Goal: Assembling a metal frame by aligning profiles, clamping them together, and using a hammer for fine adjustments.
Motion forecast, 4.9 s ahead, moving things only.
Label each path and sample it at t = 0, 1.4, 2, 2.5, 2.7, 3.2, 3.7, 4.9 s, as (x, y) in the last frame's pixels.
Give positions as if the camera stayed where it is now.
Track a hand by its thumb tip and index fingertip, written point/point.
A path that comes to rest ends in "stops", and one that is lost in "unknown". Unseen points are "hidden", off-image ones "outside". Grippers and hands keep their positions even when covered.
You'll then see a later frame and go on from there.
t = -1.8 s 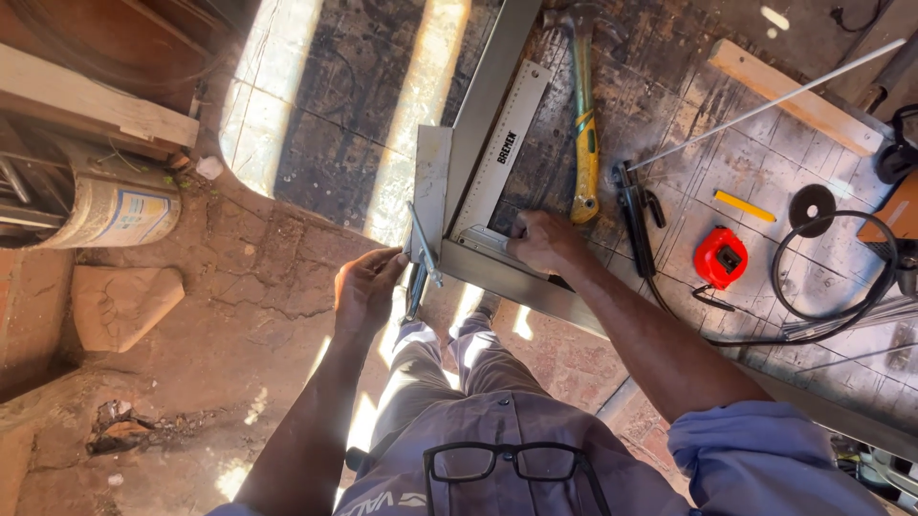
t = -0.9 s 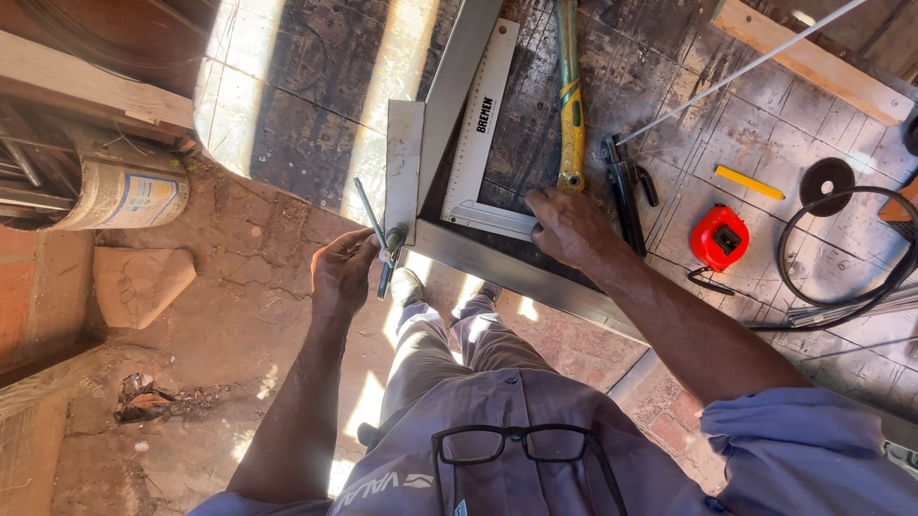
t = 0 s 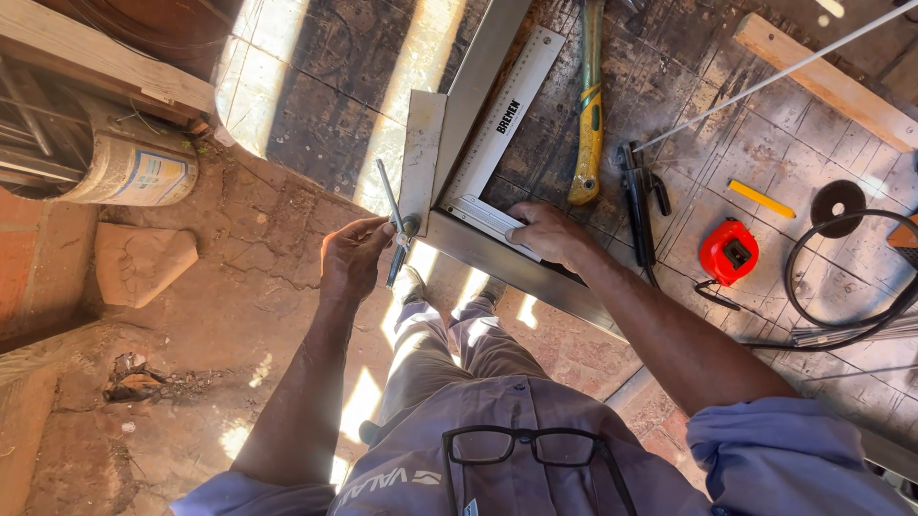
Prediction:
yellow-handled claw hammer: (591, 89) (591, 89) (591, 89) (591, 89) (591, 89) (592, 85) (610, 55) outside
left hand: (394, 226)/(389, 219) (393, 224)/(389, 217) (506, 319)/(505, 277) (508, 297)/(517, 204) (508, 295)/(514, 206) (510, 293)/(516, 215) (512, 292)/(518, 216) (511, 280)/(517, 219)
right hand: (508, 234)/(510, 213) (504, 238)/(498, 223) (499, 236)/(497, 213) (503, 236)/(497, 218) (501, 239)/(500, 216) (579, 162)/(607, 111) (577, 115)/(594, 93) outside

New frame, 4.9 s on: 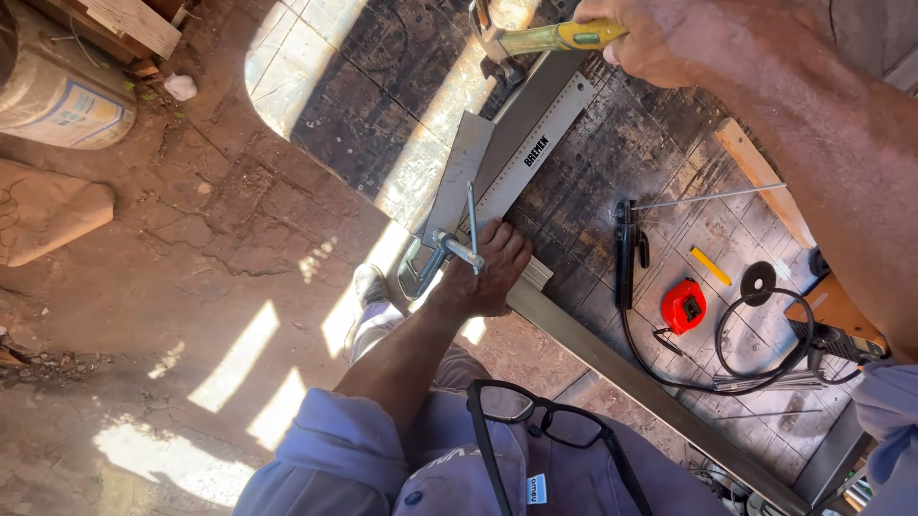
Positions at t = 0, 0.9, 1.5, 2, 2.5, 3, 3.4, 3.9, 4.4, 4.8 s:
yellow-handled claw hammer: (556, 36) (556, 43) (552, 51) (662, 78) (613, 185) (592, 157) stops
left hand: (507, 301)/(524, 245) (509, 299)/(525, 243) (502, 285)/(526, 245) (504, 308)/(527, 246) (507, 322)/(532, 247) (430, 311)/(411, 301) (403, 256)/(409, 241) (389, 249)/(394, 257) (384, 250)/(397, 249) (388, 243)/(399, 244)
right hand: (611, 59)/(583, 9) (608, 67)/(584, 16) (610, 79)/(590, 38) (657, 148)/(674, 117) (591, 227)/(612, 212) (493, 264)/(499, 173) (473, 282)/(444, 210) (475, 283)/(447, 209) (468, 288)/(460, 183) (532, 208)/(543, 175)

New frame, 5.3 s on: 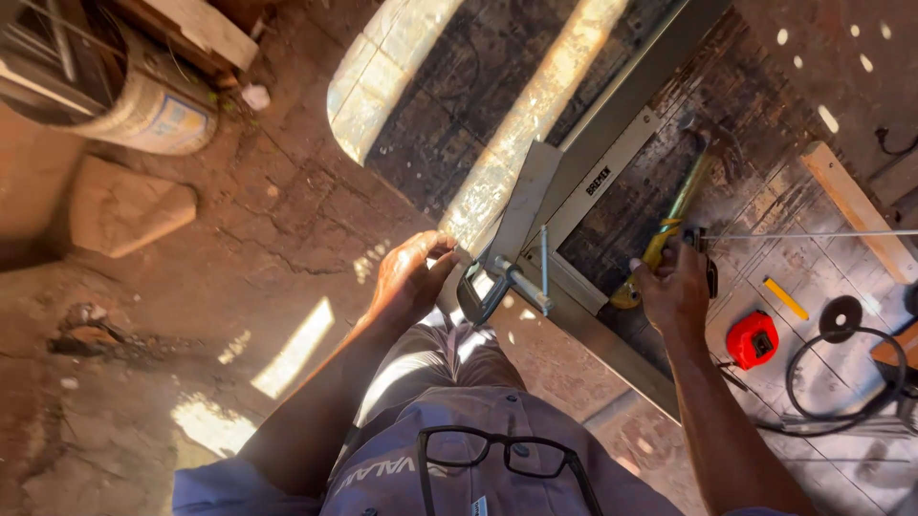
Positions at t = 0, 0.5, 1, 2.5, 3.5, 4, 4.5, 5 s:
silver Bremen try square: (591, 189) (591, 189) (591, 189) (578, 186) stops
yellow-handled claw hammer: (671, 221) (682, 232) (636, 366) (295, 248) (361, 211) (367, 201) (332, 160) (392, 110)
left hand: (454, 260)/(453, 246) (405, 224)/(409, 220) (421, 118)/(428, 109) (586, 119)/(626, 107) (567, 113)/(616, 109) (569, 114)/(617, 106) (571, 113)/(617, 106) (574, 100)/(620, 126)
right hand: (635, 264)/(669, 245) (660, 256)/(666, 253) (593, 403)/(605, 385) (308, 235)/(303, 236) (381, 193)/(375, 199) (385, 183)/(380, 190) (327, 124)/(333, 142) (372, 110)/(393, 129)

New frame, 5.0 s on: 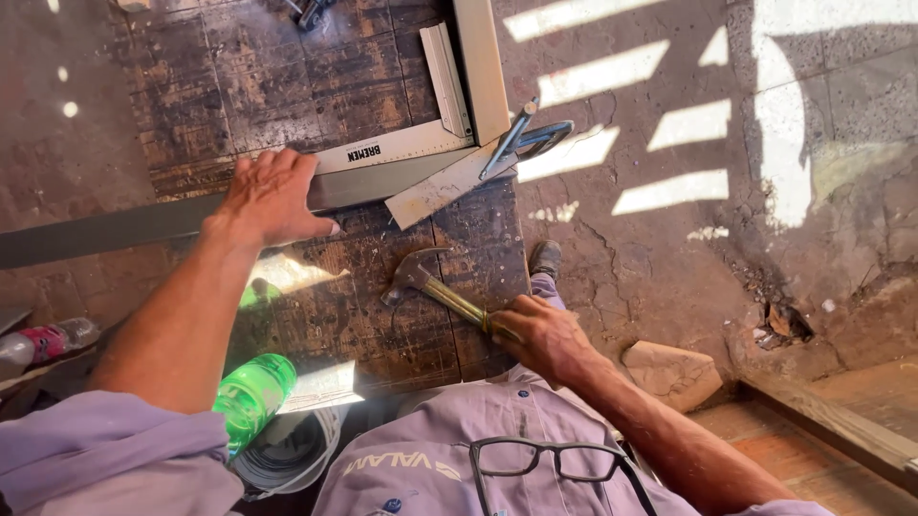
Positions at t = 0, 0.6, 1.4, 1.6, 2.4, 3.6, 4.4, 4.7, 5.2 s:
metal C-clamp: (531, 138) (514, 142) hidden hidden (549, 156) (531, 154) (534, 156) (533, 156) (523, 153)
left hand: (342, 223)/(315, 172) (495, 181)/(480, 128) (503, 176)/(488, 133) (505, 175)/(486, 132) (566, 147)/(548, 152) (558, 199)/(558, 193) (564, 159)/(551, 180) (565, 160)/(549, 179) (552, 178)/(525, 189)
right hand: (501, 333)/(497, 309) (476, 178)/(517, 137) (439, 149)/(494, 153) (446, 150)/(486, 146) (446, 172)/(470, 155) (492, 32)/(491, 22) (533, 139)/(521, 91) (530, 149)/(543, 96) (524, 138)/(517, 98)

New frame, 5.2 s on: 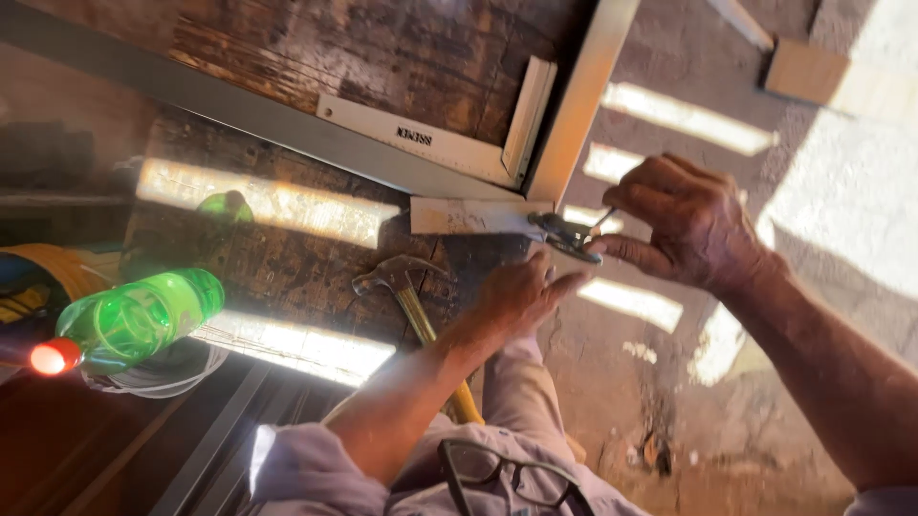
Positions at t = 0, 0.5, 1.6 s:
left hand: (581, 275)/(544, 259) (509, 364)/(484, 356) (597, 304)/(593, 315)
right hand: (595, 246)/(605, 201) (577, 125)/(564, 97) (538, 96)/(492, 87)

